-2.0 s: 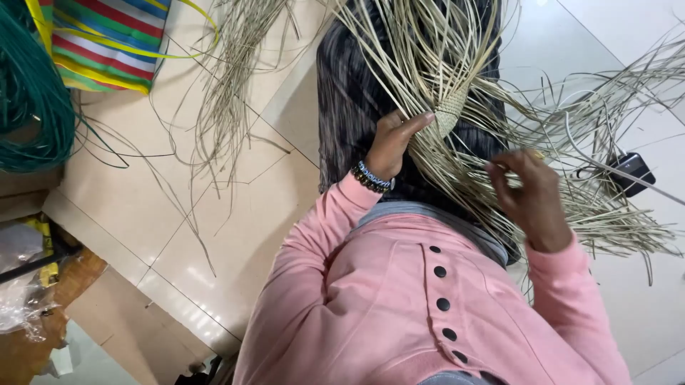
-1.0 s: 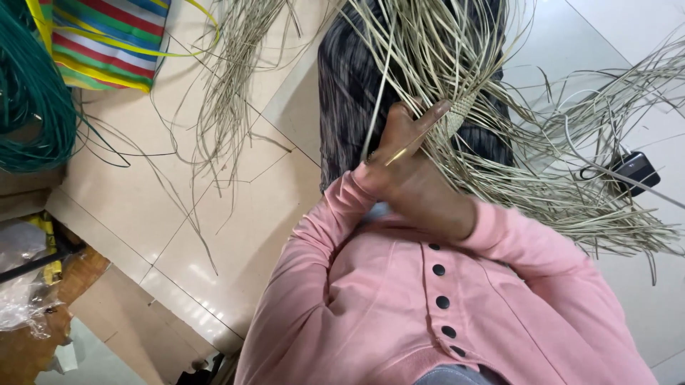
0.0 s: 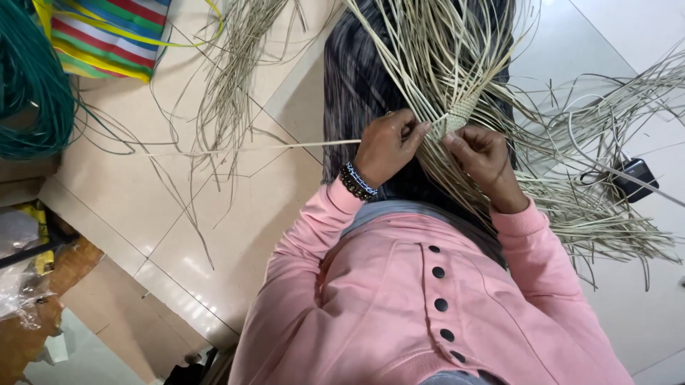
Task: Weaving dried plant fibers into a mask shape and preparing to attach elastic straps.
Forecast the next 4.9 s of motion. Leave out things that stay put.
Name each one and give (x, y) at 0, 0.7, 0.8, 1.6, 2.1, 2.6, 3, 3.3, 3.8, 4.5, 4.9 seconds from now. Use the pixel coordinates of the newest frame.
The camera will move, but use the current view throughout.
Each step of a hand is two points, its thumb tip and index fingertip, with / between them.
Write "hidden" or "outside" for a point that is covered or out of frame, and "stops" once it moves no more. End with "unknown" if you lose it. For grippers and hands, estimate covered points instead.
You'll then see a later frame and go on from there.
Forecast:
partly woven dried-fiber mask with long loose strands: (456, 113) (447, 124) (447, 123) (443, 121) (446, 120) (449, 120) (444, 120) (444, 120) (448, 119) stops
left hand: (427, 122)/(412, 130) (416, 135)/(420, 135) (415, 135)/(419, 135) (419, 140)/(421, 127) (426, 143)/(429, 134) (424, 139)/(431, 134) (426, 140)/(434, 134) (433, 138)/(440, 132) (430, 134)/(438, 133) (437, 139)/(446, 124) (433, 134)/(442, 126)
right hand: (449, 138)/(449, 153) (447, 160)/(443, 169) (481, 153)/(450, 166) (429, 144)/(426, 142) (438, 142)/(429, 137) (439, 146)/(433, 146) (437, 139)/(431, 132) (446, 138)/(441, 135) (449, 137)/(447, 137) (455, 133)/(452, 131) (456, 136)/(454, 140)

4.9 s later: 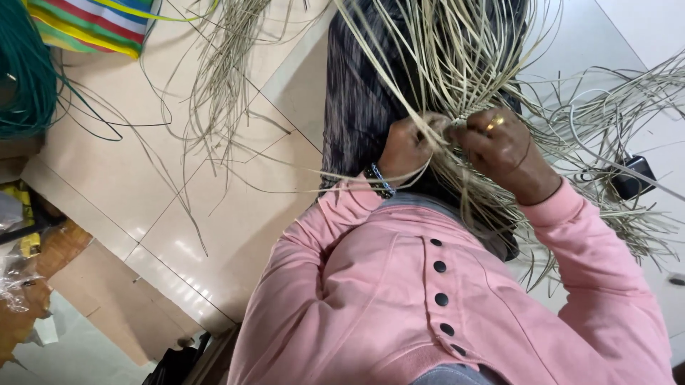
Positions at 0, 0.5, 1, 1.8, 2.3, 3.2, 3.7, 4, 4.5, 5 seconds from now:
left hand: (438, 129)/(447, 122) (455, 150)/(451, 122) (457, 141)/(456, 124) (432, 118)/(430, 124) (439, 121)/(435, 121) outside (417, 112)/(429, 111) (447, 127)/(453, 113) (432, 126)/(437, 105) (448, 129)/(447, 118)
right hand: (461, 133)/(459, 137) (456, 127)/(454, 121) (456, 132)/(451, 128) (439, 172)/(435, 154) (424, 183)/(424, 169) (596, 241)/(595, 247) (509, 195)/(522, 159) (432, 165)/(451, 169) (425, 165)/(448, 166) (448, 129)/(448, 116)

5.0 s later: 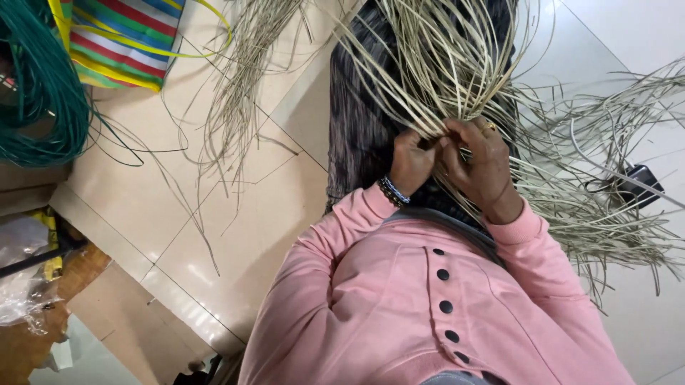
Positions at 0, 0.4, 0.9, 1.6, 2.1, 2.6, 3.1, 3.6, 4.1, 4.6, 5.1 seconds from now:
partly woven dried-fiber mask with long loose strands: (454, 126) (467, 134) (486, 139) (474, 141) (473, 137) (475, 129) (469, 128) (469, 127) (475, 128) (473, 129) (468, 135)
left hand: (446, 139)/(445, 129) (455, 137)/(454, 128) (481, 129)/(463, 134) (468, 138)/(472, 122) (463, 136)/(464, 136) (428, 136)/(432, 130) (438, 149)/(425, 142) (444, 136)/(436, 140) (444, 134)/(446, 134) (450, 137)/(453, 131) (446, 132)/(442, 134)
right hand: (444, 138)/(443, 126) (456, 149)/(463, 144) (378, 174)/(392, 180) (463, 158)/(466, 170) (461, 153)/(456, 151) (466, 141)/(461, 145) (457, 136)/(451, 145) (462, 139)/(459, 143) (484, 133)/(488, 123) (464, 143)/(461, 133) (460, 150)/(455, 150)

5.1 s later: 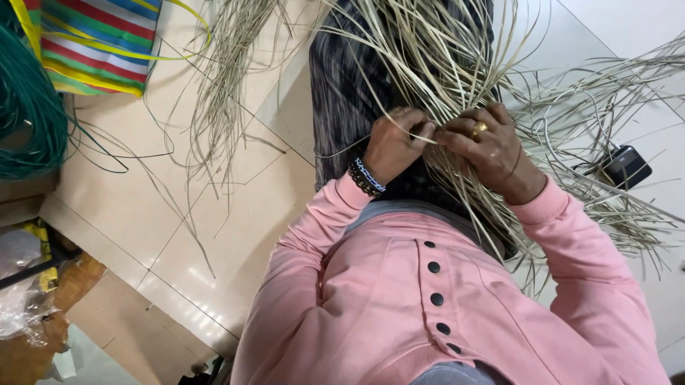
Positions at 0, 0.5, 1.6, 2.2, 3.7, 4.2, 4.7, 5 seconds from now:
partly woven dried-fiber mask with long loose strands: (452, 124) (449, 127) (449, 126) (443, 129) (438, 125) (437, 129) (435, 132) (432, 133)
left hand: (430, 123)/(427, 124) (434, 132)/(431, 129) (428, 134)/(438, 128) (423, 140)/(433, 136) (431, 136)/(434, 133) (432, 147)/(435, 134) (431, 136)/(429, 138) (434, 141)/(433, 139)

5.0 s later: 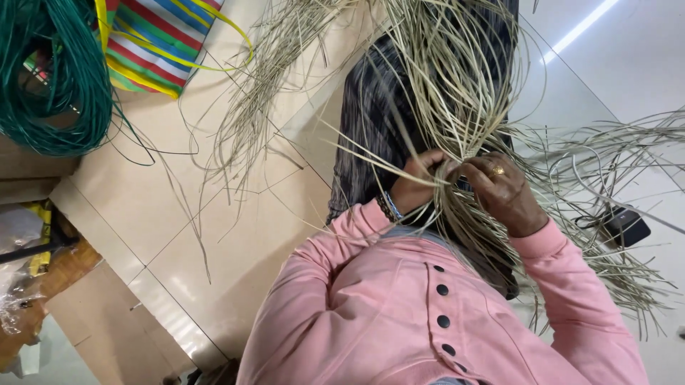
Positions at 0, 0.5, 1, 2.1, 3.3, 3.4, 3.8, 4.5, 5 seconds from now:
partly woven dried-fiber mask with long loose strands: (460, 160) (459, 158) (456, 157) (450, 159) (453, 161) (453, 160) (456, 156) (465, 144) (447, 135)
left hand: (458, 170)/(456, 168) (458, 183)/(449, 174) (455, 171)/(449, 166) (440, 161)/(439, 165) (399, 85)/(400, 85) (354, 42)/(358, 43) (330, 80)/(318, 70) (443, 154)/(446, 151) (416, 140)/(424, 133)
right hand: (470, 168)/(458, 165) (447, 167)/(441, 151) (450, 158)/(451, 158) (412, 197)/(429, 176) (573, 281)/(557, 302) (571, 281)/(557, 303) (603, 253)/(610, 271) (436, 184)/(449, 170) (435, 204)/(438, 179)

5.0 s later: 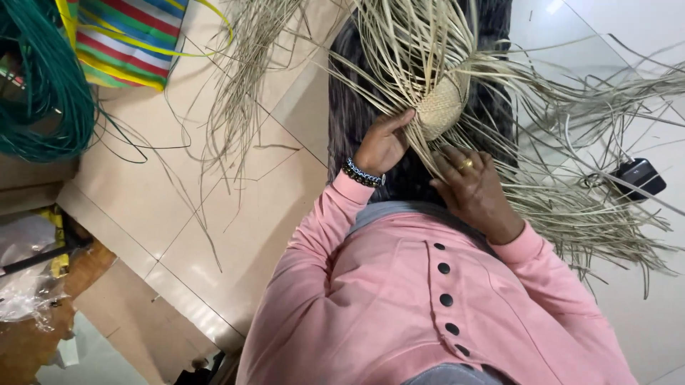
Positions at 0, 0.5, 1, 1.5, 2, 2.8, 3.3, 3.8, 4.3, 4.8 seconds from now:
partly woven dried-fiber mask with long loose strands: (439, 107) (450, 120) (464, 126) (477, 133) (480, 129) (464, 126) (458, 127) (462, 126) (464, 129) (470, 130)
left hand: (407, 115)/(415, 107) (425, 139)/(429, 126) (437, 140)/(438, 127) (465, 143)/(461, 126) (471, 135)/(465, 115) (444, 133)/(432, 143) (432, 135)/(434, 138) (437, 141)/(438, 132) (442, 141)/(442, 138) (453, 133)/(437, 133)
right hand: (430, 182)/(432, 156) (447, 157)/(440, 139) (452, 139)/(456, 132) (392, 195)/(402, 192) (361, 266)/(341, 259) (456, 143)/(458, 165) (484, 126)/(481, 122) (483, 134)/(470, 135) (490, 121)/(487, 120) (494, 123)/(491, 120)

